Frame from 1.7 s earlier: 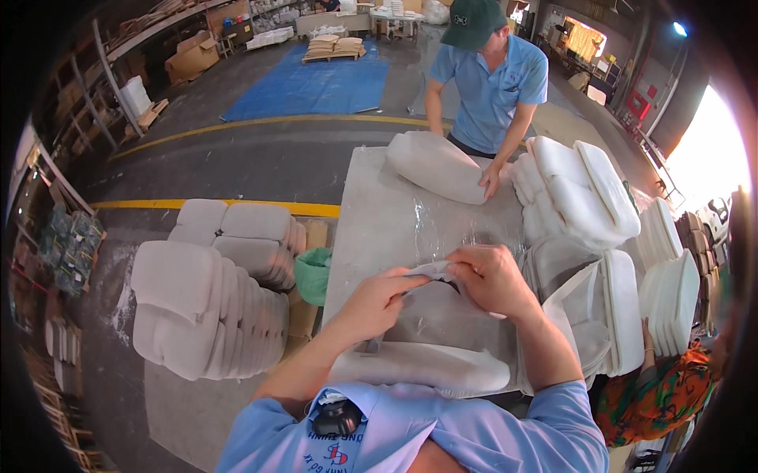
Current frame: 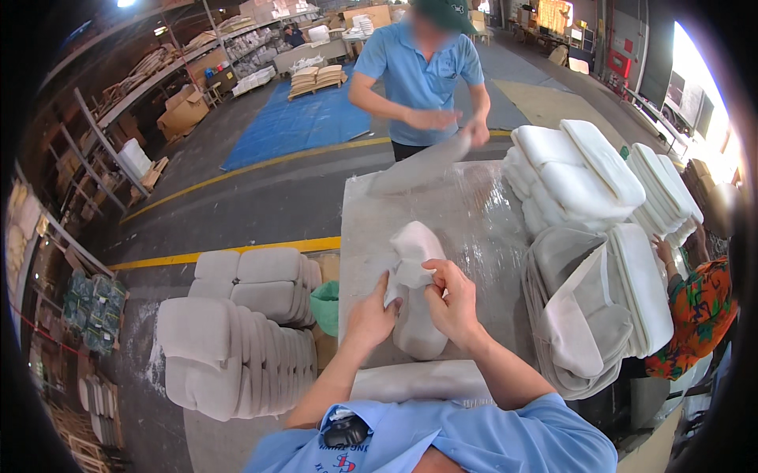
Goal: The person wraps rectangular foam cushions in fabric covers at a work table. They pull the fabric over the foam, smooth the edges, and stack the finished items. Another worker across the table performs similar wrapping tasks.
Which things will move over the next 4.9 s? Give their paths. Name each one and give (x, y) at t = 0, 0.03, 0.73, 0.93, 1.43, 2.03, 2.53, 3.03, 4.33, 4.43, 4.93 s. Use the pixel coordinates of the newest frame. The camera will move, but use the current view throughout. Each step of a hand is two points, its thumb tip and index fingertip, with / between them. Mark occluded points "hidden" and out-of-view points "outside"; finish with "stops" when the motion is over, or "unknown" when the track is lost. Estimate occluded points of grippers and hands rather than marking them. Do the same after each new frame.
grey fabric cushion cover: (417, 290) (420, 290) (415, 275) (433, 292) (423, 316) (473, 296) (472, 286) (458, 300) (421, 386) (443, 379) (429, 358)
white foam cushion: (420, 382) (420, 382) (420, 382) (420, 382) (420, 382) (425, 383) (428, 381) (350, 390) stops
left hand: (394, 297)/(394, 286) (399, 299)/(398, 290) (377, 266)/(407, 253) (398, 306)/(420, 279) (389, 312)/(406, 300) (362, 407)/(372, 378) (364, 404)/(370, 380) (406, 333)/(436, 322) (373, 372)/(384, 364) (376, 376)/(386, 369) (378, 376)/(380, 372)
right hand: (434, 287)/(428, 265) (433, 288)/(427, 267) (457, 306)/(459, 288) (494, 263)/(488, 247) (472, 271)/(467, 274) (542, 266)/(534, 261) (537, 260)/(529, 255) (534, 264)/(525, 250) (455, 363)/(462, 349) (385, 312)/(399, 319) (367, 366)/(378, 373)

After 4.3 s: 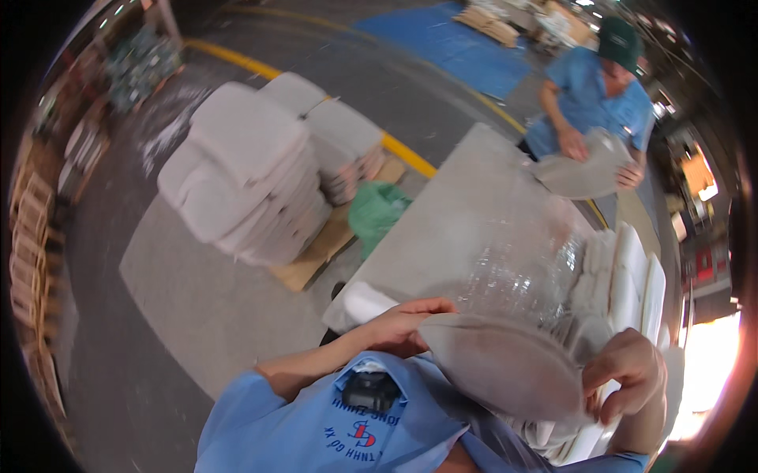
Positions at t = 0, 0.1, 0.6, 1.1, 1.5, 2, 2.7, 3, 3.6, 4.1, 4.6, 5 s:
grey fabric cushion cover: (503, 367) (499, 368) (492, 339) (493, 349) (464, 325) (412, 309) (414, 311) (420, 316) (419, 314) (423, 289) (406, 302) (379, 302)
white foam cushion: (373, 304) (373, 304) (373, 304) (373, 304) (373, 304) (373, 304) (496, 393) (496, 390) (482, 364) (471, 343) (448, 384) (404, 352)
left hand: (443, 315)/(455, 315) (440, 321)/(450, 320) (426, 317)/(430, 315) (413, 329)/(431, 332) (380, 314)/(395, 318) (347, 302)/(357, 312) (351, 323)/(363, 305) (360, 311)/(369, 292) (361, 303)/(370, 295) (359, 265)/(368, 266) (424, 314)/(434, 317) (343, 244)/(353, 247)
right hand: (584, 372)/(580, 362) (540, 284)/(530, 295) (429, 302)/(427, 314) (423, 323)/(433, 336) (404, 312)/(407, 316) (362, 276)/(357, 278) (460, 300)/(452, 307) (484, 317)/(479, 316) (517, 364)/(521, 350) (498, 393)/(507, 378) (453, 399)/(461, 386) (411, 392)/(419, 381)

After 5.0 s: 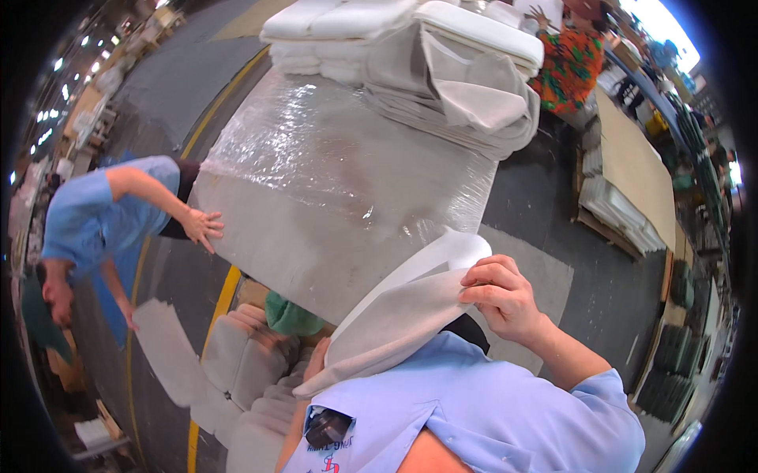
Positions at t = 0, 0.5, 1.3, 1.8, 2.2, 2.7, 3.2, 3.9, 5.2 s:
grey fabric cushion cover: (388, 328) (423, 303) (439, 327) (428, 324) (430, 330) (413, 326) (422, 325) (419, 327) (397, 306)
white foam cushion: (432, 263) (455, 257) stops
left hand: (337, 357)/(337, 346) (441, 320)/(441, 278) (435, 364)/(454, 346) (444, 304)/(468, 289) (436, 309)/(442, 303) (452, 301)/(437, 313) (463, 299)/(458, 304) (463, 306)/(463, 303) (459, 286)/(446, 276)
right hand: (481, 298)/(469, 299) (493, 267)/(485, 265) (459, 291)/(435, 300) (458, 297)/(452, 298) (458, 314)/(443, 307) (454, 309)/(456, 296) (457, 327)/(437, 312) (450, 321)/(435, 318) (455, 295)/(450, 298)

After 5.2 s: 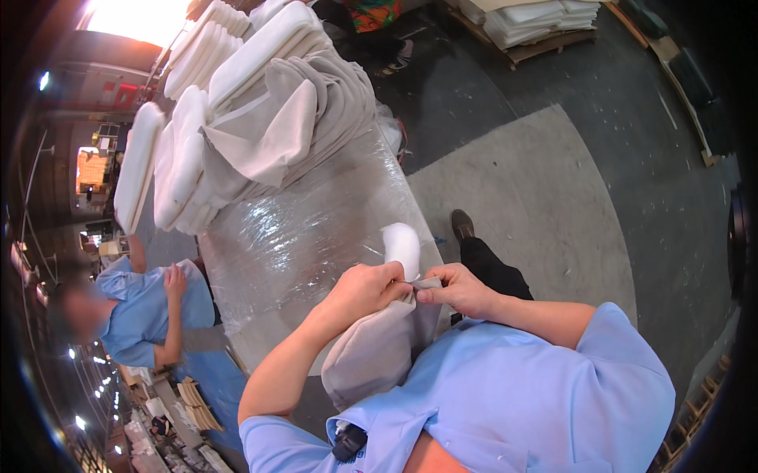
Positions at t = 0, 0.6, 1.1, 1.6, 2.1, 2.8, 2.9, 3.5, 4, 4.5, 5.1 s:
grey fabric cushion cover: (372, 351) (370, 346) (362, 329) (365, 293) (393, 295) (420, 305) (423, 307) (451, 302) (448, 306) (443, 307) (417, 342)
white foam cushion: (402, 250) (402, 250) (398, 246) (398, 226) (410, 237) hidden hidden hidden (447, 226) (437, 233) (431, 231)
left hand: (409, 291)/(396, 289) (411, 287)/(401, 287) (408, 269)/(395, 262) (407, 236)/(394, 241) (411, 236)/(409, 246) (454, 237)/(446, 244) (459, 236)/(454, 243) (455, 224)/(454, 229) (435, 245)/(437, 254) (402, 273)/(405, 279) (380, 326)/(386, 328)
right hand: (417, 297)/(420, 298) (416, 296)/(417, 299) (411, 274)/(412, 269) (409, 237)/(409, 243) (413, 238)/(417, 251) (455, 235)/(446, 246) (456, 232)/(441, 242) (447, 234)/(442, 237) (449, 216)/(434, 240) (434, 226)/(425, 242) (426, 327)/(382, 325)

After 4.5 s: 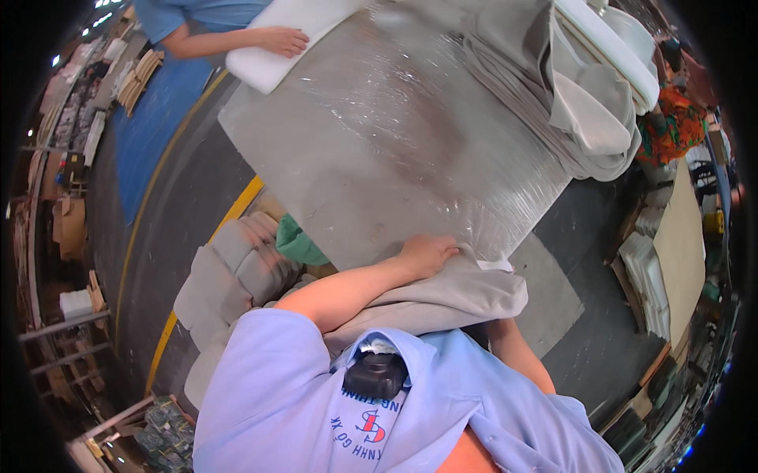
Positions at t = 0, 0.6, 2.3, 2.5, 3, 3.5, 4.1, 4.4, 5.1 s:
grey fabric cushion cover: (432, 300) (402, 301) (435, 289) (436, 295) (437, 312) (431, 312) (432, 317) (433, 316) (428, 332)
white foam cushion: (495, 265) (519, 285) hidden (479, 263) (478, 273) (495, 274) (499, 280) (498, 279) (420, 273)
left hand: (459, 252)/(448, 253) (385, 246)/(380, 248) (453, 266)/(446, 268) (460, 271)/(455, 270) (461, 281)/(444, 284) (465, 276)/(455, 280) (473, 293)/(452, 293) (468, 292)/(442, 290) (464, 296)/(459, 293)
right hand: (501, 261)/(482, 254) (446, 319)/(432, 276) (494, 257)/(493, 252) (481, 269)/(486, 263) (481, 290)/(482, 289) (478, 305)/(485, 304) (482, 323)/(487, 316) (485, 327)/(489, 316) (489, 305)/(490, 294)

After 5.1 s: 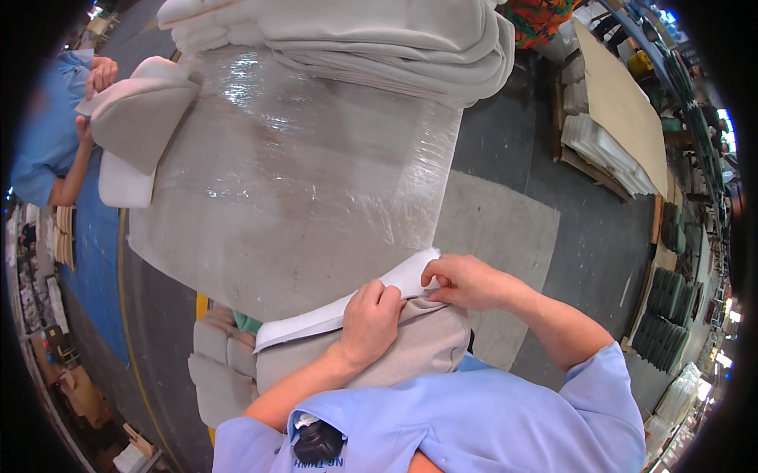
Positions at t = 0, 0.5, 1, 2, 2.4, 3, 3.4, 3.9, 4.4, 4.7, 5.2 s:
grey fabric cushion cover: (385, 357) (392, 338) (386, 332) (388, 338) (388, 338) (384, 330) (380, 314) (381, 316) (390, 312) (389, 305) (370, 299)
white foam cushion: (341, 310) (334, 313) (412, 277) (330, 317) (327, 315) (326, 311) (390, 258) (395, 258) (400, 259) (430, 246) (423, 240)
left hand: (401, 303)/(392, 305) (404, 300)/(392, 297) (410, 294)/(401, 289) (403, 293)/(396, 294) (403, 297)/(403, 298) (403, 282)/(393, 277) (396, 276)/(380, 286) (387, 273)/(388, 267) (401, 262)/(398, 262) (394, 262)/(398, 261) (388, 252)/(389, 253)
right hand: (433, 297)/(430, 284) (431, 292)/(425, 288) (431, 285)/(415, 269) (421, 283)/(403, 264) (411, 277)/(418, 271) (407, 276)/(412, 272) (404, 262)/(404, 256) (395, 260)/(395, 255) (410, 248)/(412, 244) (457, 243)/(450, 239) (429, 264)/(423, 266)

